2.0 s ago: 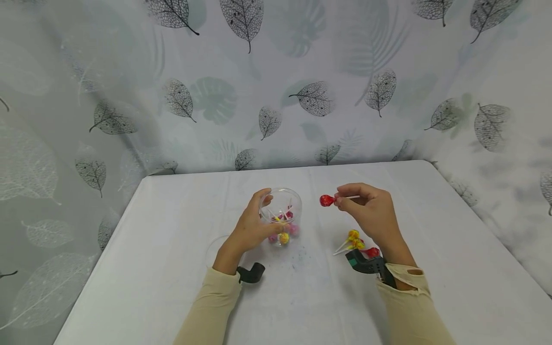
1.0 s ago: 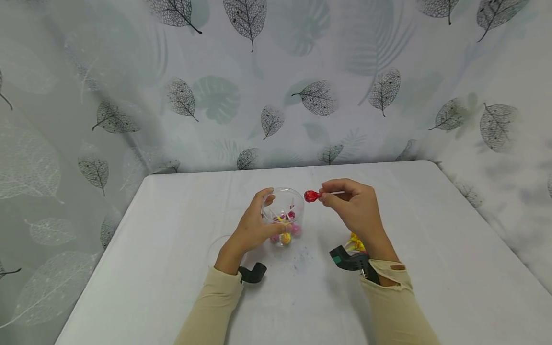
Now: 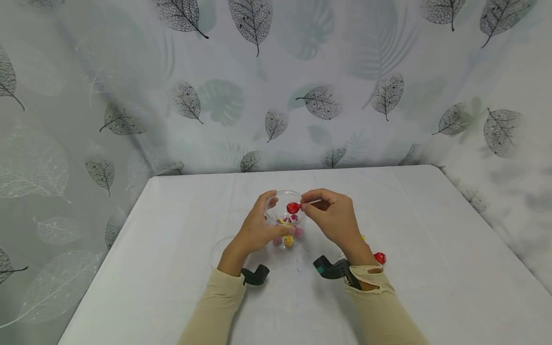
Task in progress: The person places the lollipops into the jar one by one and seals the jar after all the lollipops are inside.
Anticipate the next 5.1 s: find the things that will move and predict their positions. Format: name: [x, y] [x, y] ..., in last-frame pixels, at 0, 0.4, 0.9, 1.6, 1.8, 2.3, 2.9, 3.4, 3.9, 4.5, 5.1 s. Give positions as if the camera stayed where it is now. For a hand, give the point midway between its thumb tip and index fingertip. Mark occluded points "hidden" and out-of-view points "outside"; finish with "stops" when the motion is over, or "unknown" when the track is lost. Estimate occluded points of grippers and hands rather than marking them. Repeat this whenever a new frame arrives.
yellow lollipop: [363, 249] [363, 249] [363, 249] [363, 249] [361, 248] [354, 245] [357, 247] [360, 249] [357, 245] [354, 227] [350, 219]
right hand: [305, 202] [302, 202] [325, 196] [357, 234] [355, 245] [353, 254] [352, 241] [357, 235] [363, 231] [365, 214] [364, 206]

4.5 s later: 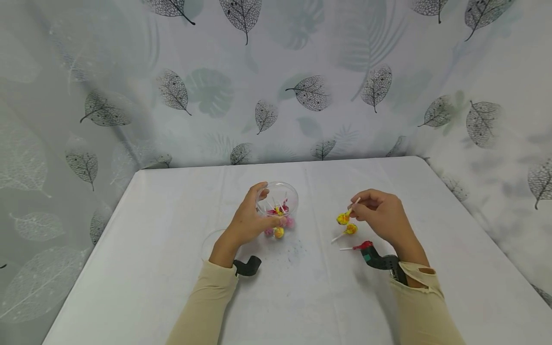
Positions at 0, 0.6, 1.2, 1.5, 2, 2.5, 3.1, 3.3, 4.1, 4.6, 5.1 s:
yellow lollipop: [344, 218] [341, 210] [338, 206] [334, 205] [330, 202] [323, 199] [318, 198] [317, 197] [312, 197] [304, 198] [295, 199]
right hand: [354, 204] [353, 197] [350, 194] [349, 193] [345, 190] [340, 189] [335, 191] [334, 190] [329, 193] [322, 194] [312, 195]

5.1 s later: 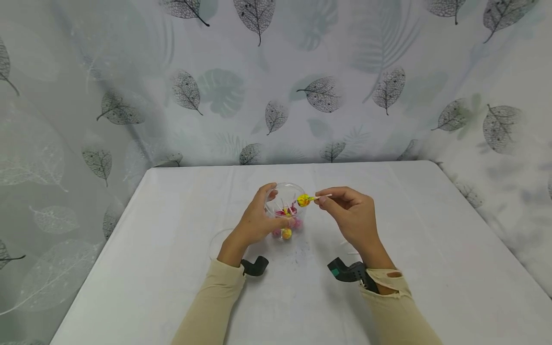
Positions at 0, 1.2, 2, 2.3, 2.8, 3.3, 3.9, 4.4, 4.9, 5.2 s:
yellow lollipop: [305, 200] [295, 226] stops
yellow lollipop: [356, 234] [356, 234] [356, 234] [356, 234] [353, 231] [352, 227] [354, 228] [350, 221] [345, 216] [345, 215]
right hand: [322, 196] [313, 201] [354, 219] [356, 231] [357, 237] [357, 231] [359, 223] [357, 214] [355, 211] [354, 210]

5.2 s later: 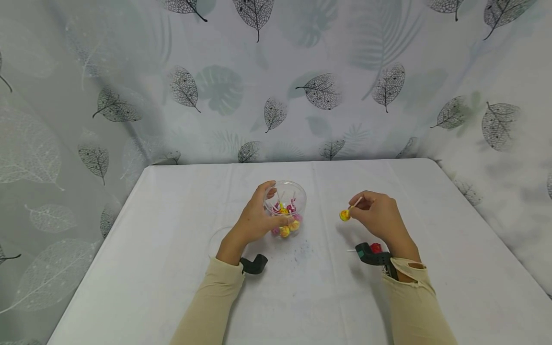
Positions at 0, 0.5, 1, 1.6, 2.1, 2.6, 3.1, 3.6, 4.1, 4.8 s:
yellow lollipop: [346, 215] [345, 213] [344, 210] [343, 205] [341, 203] [338, 200] [334, 198] [326, 197] [319, 195] [305, 198]
right hand: [354, 208] [352, 207] [353, 204] [351, 201] [350, 198] [347, 197] [344, 195] [335, 194] [330, 195] [315, 198]

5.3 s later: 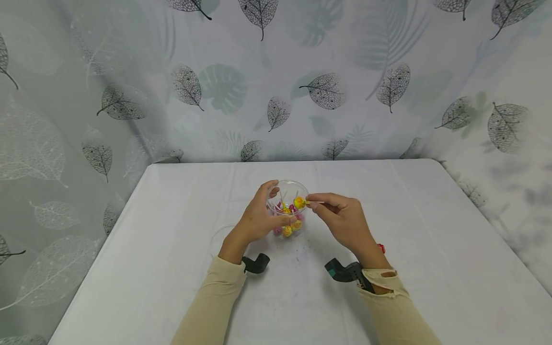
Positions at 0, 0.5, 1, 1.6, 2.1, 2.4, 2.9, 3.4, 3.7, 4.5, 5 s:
red lollipop: [381, 249] [381, 249] [381, 249] [370, 253] [366, 236] [366, 234] [358, 220] [356, 211] [358, 208] [351, 203] [346, 200]
right hand: [312, 202] [322, 201] [361, 222] [372, 250] [368, 237] [363, 223] [359, 211] [360, 202] [362, 199] [357, 193] [355, 191]

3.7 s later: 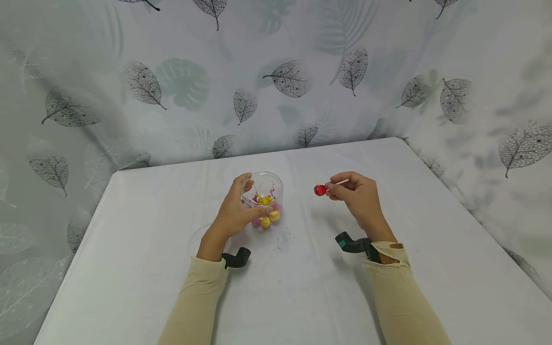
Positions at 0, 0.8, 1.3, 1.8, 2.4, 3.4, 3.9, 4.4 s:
red lollipop: [322, 190] [315, 185] [311, 182] [307, 182] [301, 181] [285, 182] [274, 186] [271, 191]
right hand: [331, 183] [326, 177] [323, 176] [320, 175] [314, 174] [296, 174] [285, 180] [281, 184]

